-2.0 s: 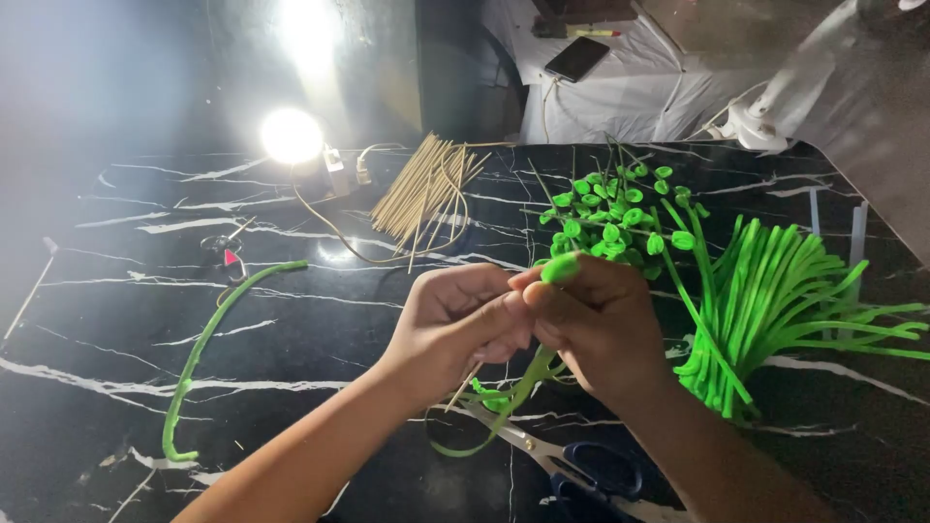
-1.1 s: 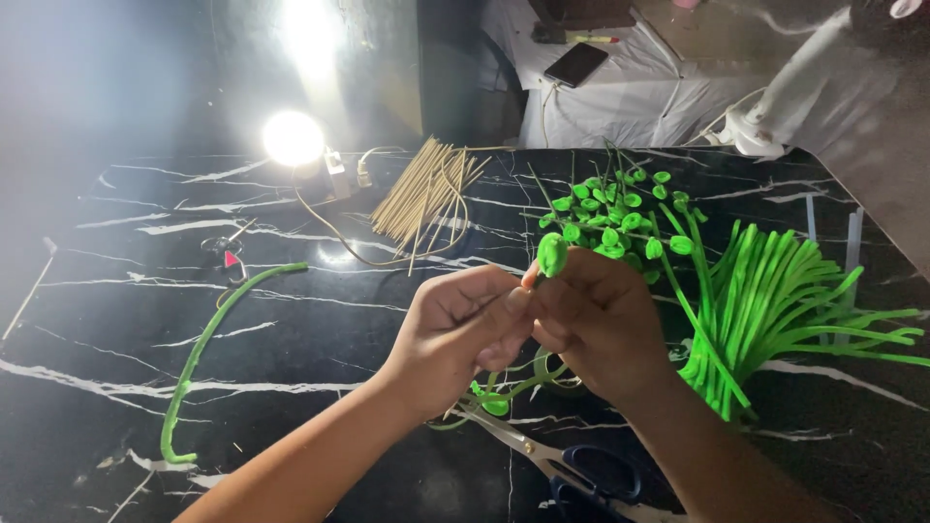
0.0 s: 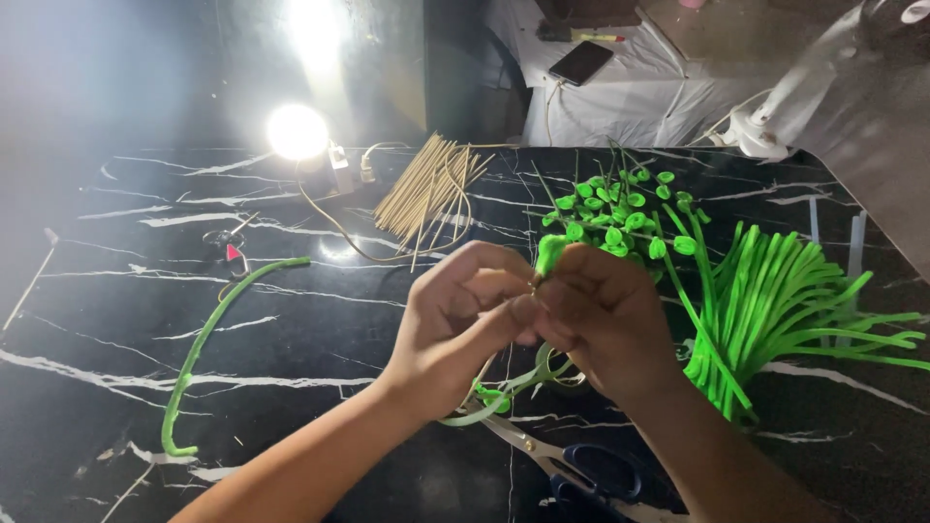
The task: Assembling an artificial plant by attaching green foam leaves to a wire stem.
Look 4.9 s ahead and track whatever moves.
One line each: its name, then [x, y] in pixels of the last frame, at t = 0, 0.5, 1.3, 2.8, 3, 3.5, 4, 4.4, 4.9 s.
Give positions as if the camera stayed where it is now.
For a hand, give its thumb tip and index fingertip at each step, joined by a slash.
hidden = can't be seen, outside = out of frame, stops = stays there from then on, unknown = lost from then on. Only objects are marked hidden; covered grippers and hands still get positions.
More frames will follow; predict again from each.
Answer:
wooden stem with green leaf tip: [523, 308] [527, 315] [544, 336] [534, 334] [535, 330] [523, 284] [492, 249] [366, 177] [256, 135]
left hand: [542, 304]/[545, 274] [527, 287]/[511, 307] [534, 298]/[535, 317] [520, 283]/[531, 311] [518, 284]/[538, 275] [528, 293]/[536, 302] [491, 261]/[498, 270] [384, 193]/[373, 180] [278, 180]/[253, 129]
right hand: [543, 291]/[543, 286] [529, 300]/[534, 302] [526, 319]/[537, 321] [522, 317]/[515, 330] [522, 311]/[532, 322] [545, 277]/[526, 266] [542, 275]/[518, 283] [584, 292]/[563, 316] [661, 299]/[660, 336]

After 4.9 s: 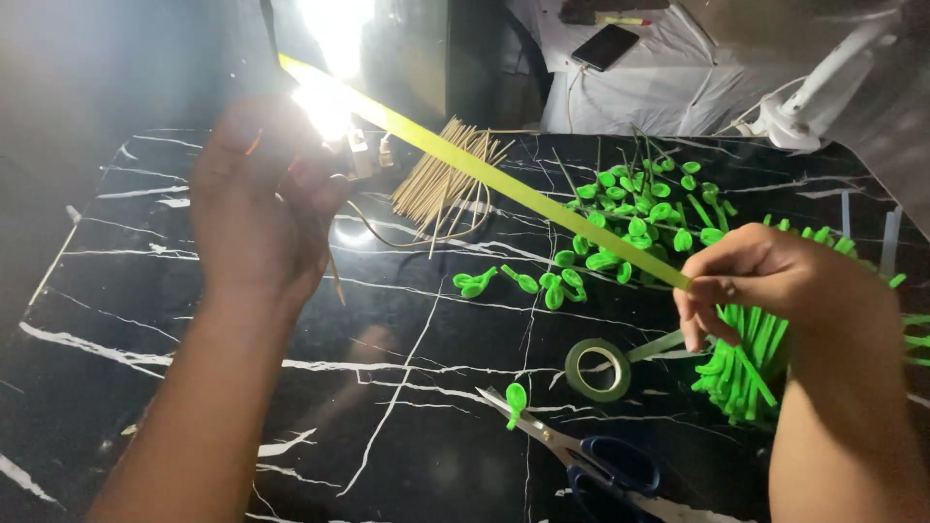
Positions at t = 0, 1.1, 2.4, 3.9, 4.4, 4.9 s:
wooden stem with green leaf tip: [291, 109] [175, 121] [427, 175] [529, 234] [526, 239] [513, 241]
green floral tape roll: [597, 370] hidden hidden [628, 357] stops
green looped leaf: [475, 288] [475, 288] [453, 280] [588, 190] stops
left hand: [311, 157]/[288, 103] [147, 96]/[149, 91] [427, 168]/[430, 246] [527, 246]/[542, 273] [517, 247]/[543, 276] [505, 249]/[487, 292]
right hand: [699, 292]/[694, 330] [682, 308]/[698, 343] [493, 280]/[495, 279] [562, 215]/[567, 214] [550, 220]/[558, 219] [515, 255]/[534, 275]

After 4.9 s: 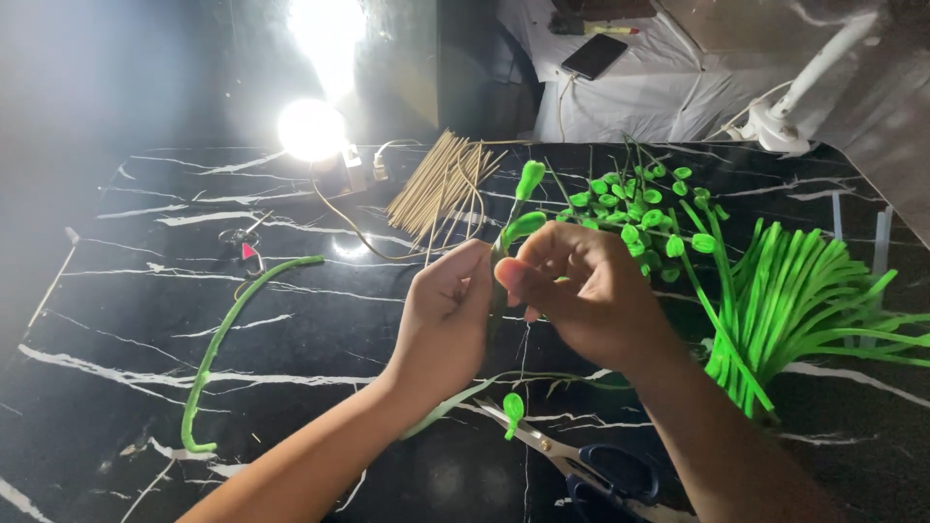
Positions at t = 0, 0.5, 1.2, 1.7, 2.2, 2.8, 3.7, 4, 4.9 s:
wooden stem with green leaf tip: [497, 254] [495, 249] [511, 267] [519, 268] [527, 268] [530, 262] [529, 276] stops
green looped leaf: [525, 225] [518, 223] [529, 240] [535, 233] [528, 220] [529, 218] [538, 219] [548, 239] [571, 217]
left hand: [490, 262]/[472, 305] [487, 251]/[509, 289] [502, 262]/[526, 299] [526, 273]/[518, 261] [519, 270]/[530, 283] [517, 271]/[531, 274] [520, 275]/[539, 296] [531, 291]/[543, 291] [528, 285]/[545, 296]
right hand: [498, 268]/[519, 287] [528, 246]/[526, 262] [524, 253]/[509, 243] [532, 248]/[530, 245] [540, 261]/[517, 262] [532, 255]/[524, 241] [538, 264]/[528, 288] [538, 268]/[549, 275] [538, 263]/[542, 266]

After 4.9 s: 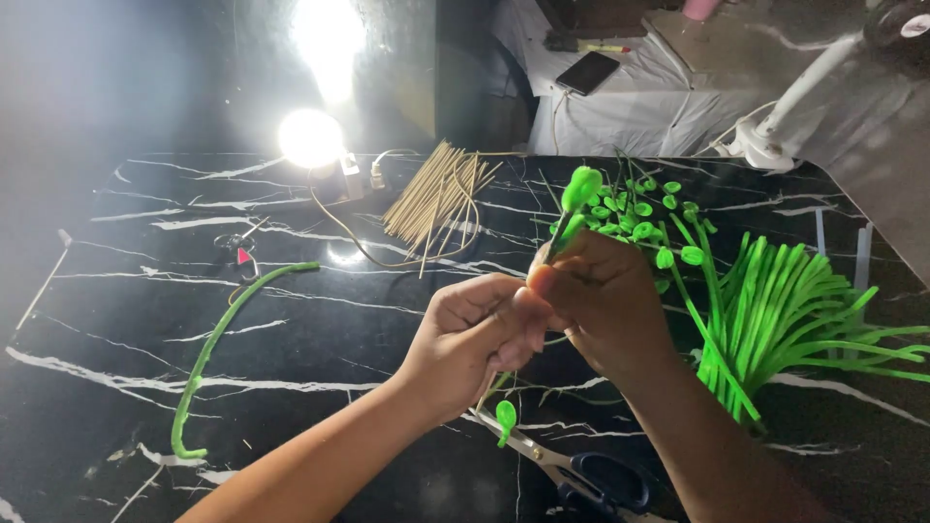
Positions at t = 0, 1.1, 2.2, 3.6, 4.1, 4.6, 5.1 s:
wooden stem with green leaf tip: [533, 283] [502, 269] [520, 294] [537, 281] [481, 228] [270, 134] [325, 154]
green floral tape roll: [607, 377] [607, 377] hidden hidden [640, 364] [637, 324] [640, 326]
green looped leaf: [570, 230] [508, 202] [528, 240] [589, 227] [524, 166] [232, 29] [312, 51]
left hand: [526, 295]/[542, 306] [497, 275]/[512, 281] [512, 298]/[515, 335] [532, 302]/[538, 302] [469, 248]/[483, 247] [293, 165]/[269, 154] [334, 163]/[331, 177]
right hand: [535, 273]/[539, 277] [548, 265]/[524, 257] [532, 290]/[514, 284] [554, 274]/[530, 262] [552, 269]/[535, 270] [633, 273]/[632, 295] [546, 307]/[539, 290]

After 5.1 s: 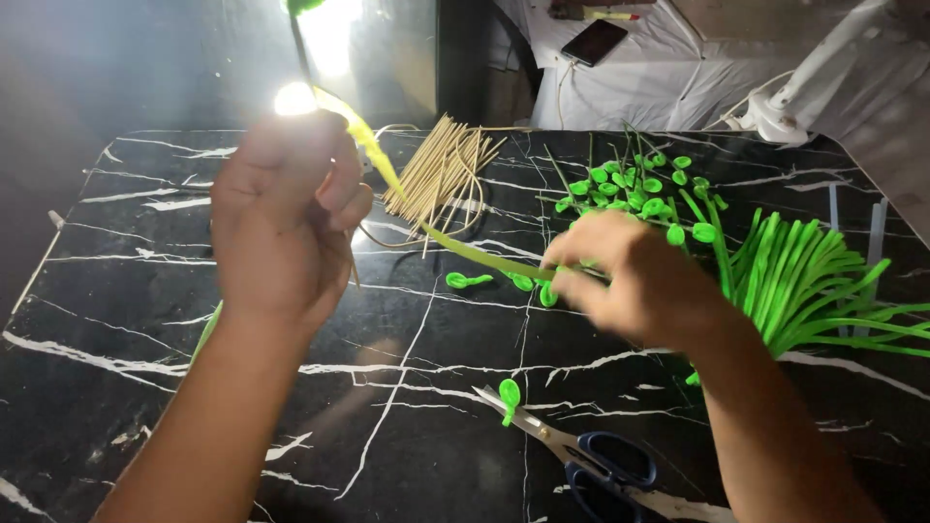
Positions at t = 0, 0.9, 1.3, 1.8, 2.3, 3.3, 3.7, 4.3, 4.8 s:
wooden stem with green leaf tip: [320, 123] [541, 250] [559, 264] [558, 273] [558, 265] [542, 257] [540, 259] [541, 264] [547, 273]
green looped leaf: [302, 4] [594, 198] [613, 217] [619, 228] [615, 218] [590, 209] [594, 206] [602, 215] [608, 221]
green looped leaf: [509, 392] [593, 276] [629, 261] [615, 264] [598, 266] [559, 235] [555, 229] [555, 235] [561, 248]
left hand: [330, 134]/[327, 149] [537, 267]/[546, 275] [548, 284]/[557, 294] [550, 284]/[560, 295] [549, 280]/[559, 287] [528, 270]/[550, 275] [531, 267]/[551, 271] [545, 273]/[558, 278] [551, 278]/[561, 282]
right hand: [555, 288]/[548, 270] [617, 272]/[582, 270] [643, 268]/[636, 250] [613, 291]/[666, 292] [605, 266]/[659, 278] [557, 250]/[565, 238] [550, 245]/[566, 235] [557, 250]/[560, 247] [559, 255]/[556, 253]

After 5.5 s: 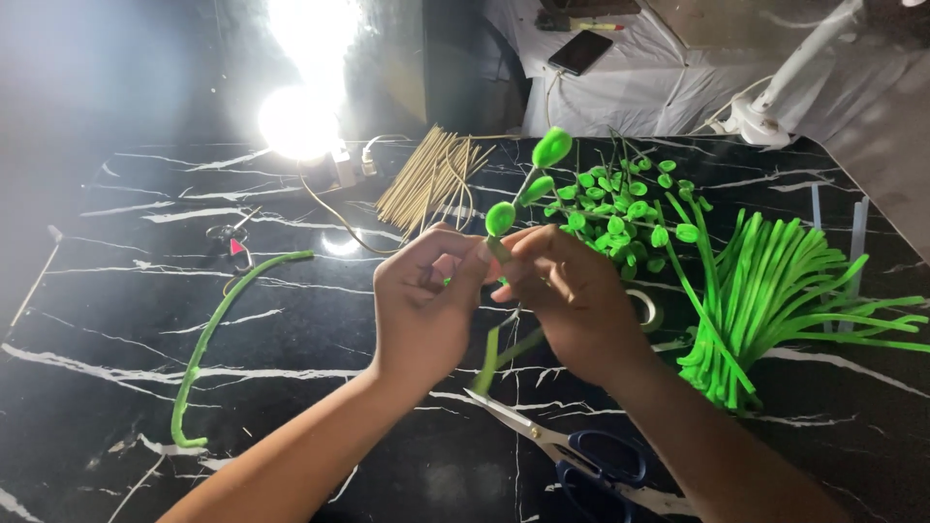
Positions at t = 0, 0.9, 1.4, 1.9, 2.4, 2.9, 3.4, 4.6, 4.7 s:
wooden stem with green leaf tip: [491, 244] [526, 272] [532, 281] [536, 274] [526, 270] [535, 266] [540, 281] [507, 278] [507, 280]
green looped leaf: [536, 189] [582, 231] [550, 216] [560, 233] [588, 191] [586, 208] [577, 217] [506, 227] [509, 226]
green looped leaf: [500, 218] [538, 253] [558, 257] [549, 254] [560, 238] [551, 230] [558, 240] [494, 244] [494, 245]
left hand: [486, 246]/[497, 255] [524, 283]/[532, 295] [533, 305]/[536, 302] [523, 288]/[538, 306] [520, 276]/[534, 313] [524, 277]/[541, 292] [523, 300]/[533, 304] [508, 254]/[497, 232] [510, 249]/[496, 233]
right hand: [506, 271]/[511, 261] [542, 269]/[531, 257] [539, 283]/[532, 279] [518, 277]/[511, 282] [539, 264]/[504, 255] [523, 266]/[535, 259] [531, 291]/[555, 300] [493, 296]/[514, 316] [492, 295]/[511, 312]

